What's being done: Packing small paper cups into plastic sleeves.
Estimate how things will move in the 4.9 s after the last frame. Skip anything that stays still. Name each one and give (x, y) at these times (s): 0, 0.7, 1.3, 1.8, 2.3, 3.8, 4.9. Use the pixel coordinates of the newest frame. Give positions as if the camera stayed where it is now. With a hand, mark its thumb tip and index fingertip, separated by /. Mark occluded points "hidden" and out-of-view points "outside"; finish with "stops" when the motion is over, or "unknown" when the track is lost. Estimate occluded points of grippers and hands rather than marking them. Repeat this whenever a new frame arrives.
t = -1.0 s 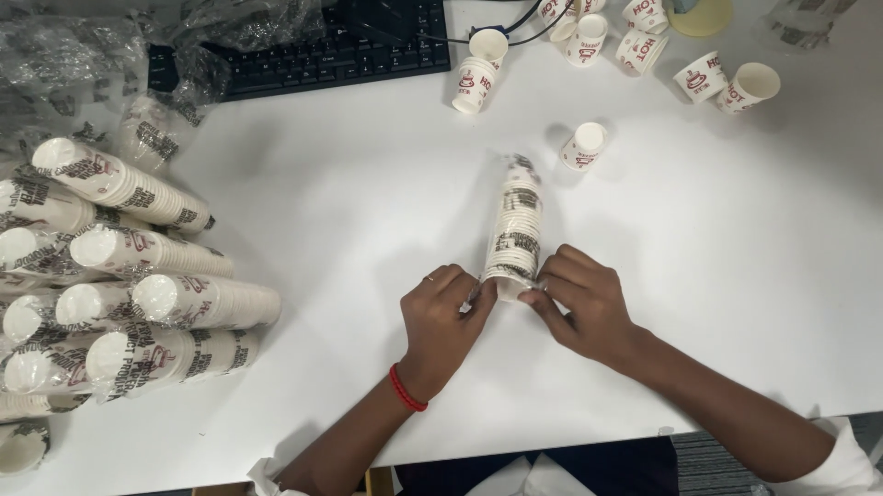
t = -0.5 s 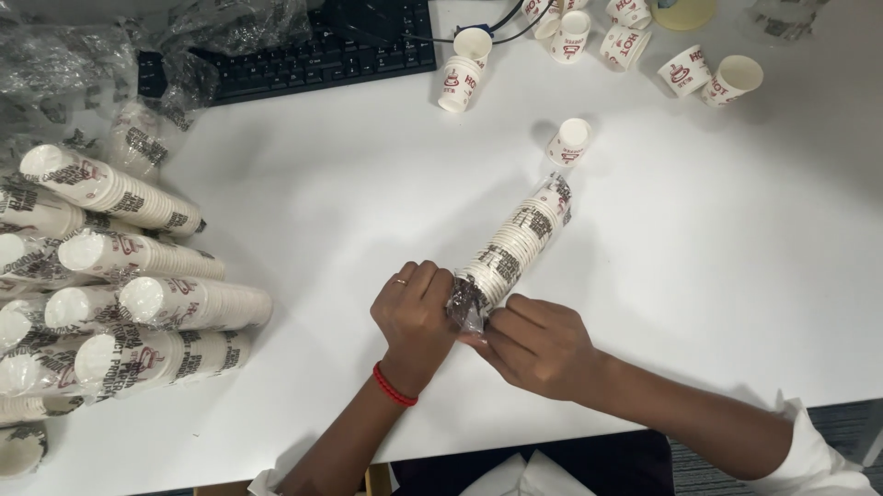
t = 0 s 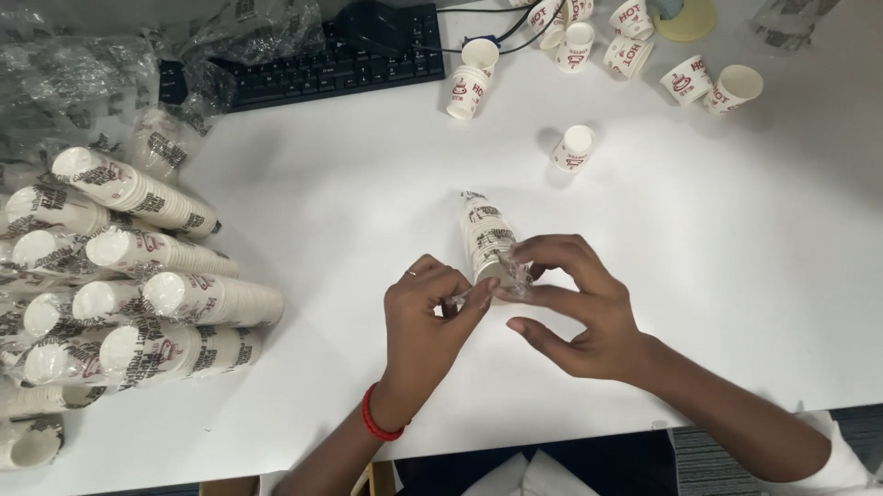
plastic-sleeved stack of paper cups: (490, 245) (510, 276) (539, 383) (544, 358) (519, 302) (225, 231) (225, 231)
white paper cup with red print: (573, 149) (573, 149) (573, 149) (573, 149) (573, 149) (569, 138) (522, 217)
white paper cup with red print: (466, 92) (466, 92) (466, 92) (466, 92) (466, 92) (466, 92) (542, 181)
left hand: (492, 282)/(467, 306) (498, 310)/(488, 295) (524, 381)/(518, 338) (546, 392)/(540, 394) (491, 367)/(499, 336) (400, 222)/(430, 169) (533, 239)/(503, 138)
right hand: (512, 313)/(510, 295) (528, 318)/(519, 310) (534, 374)/(532, 340) (538, 386)/(555, 374) (547, 286)/(537, 277) (559, 177)/(550, 134) (535, 199)/(557, 164)

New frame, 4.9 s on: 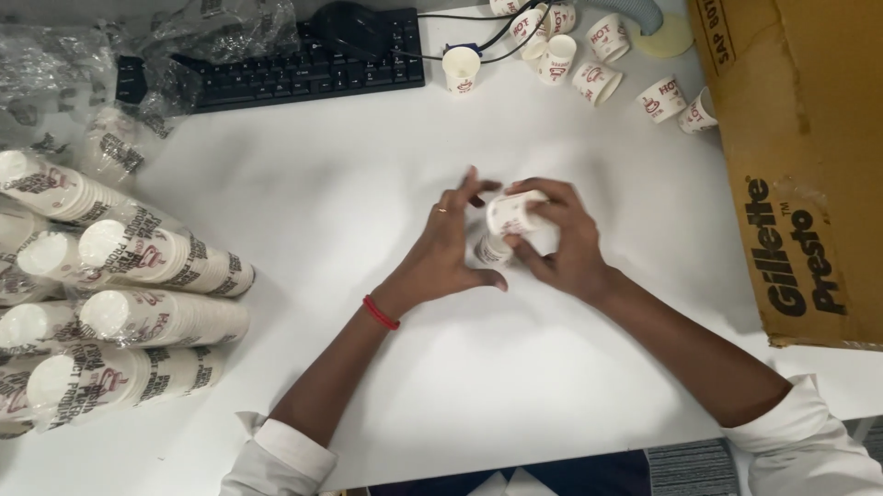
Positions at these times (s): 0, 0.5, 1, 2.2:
white paper cup with red print: (493, 249) (502, 253) (477, 262) hidden
white paper cup with red print: (513, 214) (494, 241) (476, 252) hidden
white paper cup with red print: (461, 69) (461, 69) (466, 138) (491, 259)
white paper cup with red print: (698, 112) (698, 112) hidden (636, 123)
white paper cup with red print: (662, 101) (662, 101) (671, 90) (628, 75)
left hand: (504, 272)/(473, 168) (473, 116)/(432, 64) (474, 161)/(472, 126) (511, 276)/(492, 234)
right hand: (506, 232)/(529, 199) (486, 262)/(503, 236) (647, 122)/(677, 83) (621, 143)/(631, 104)

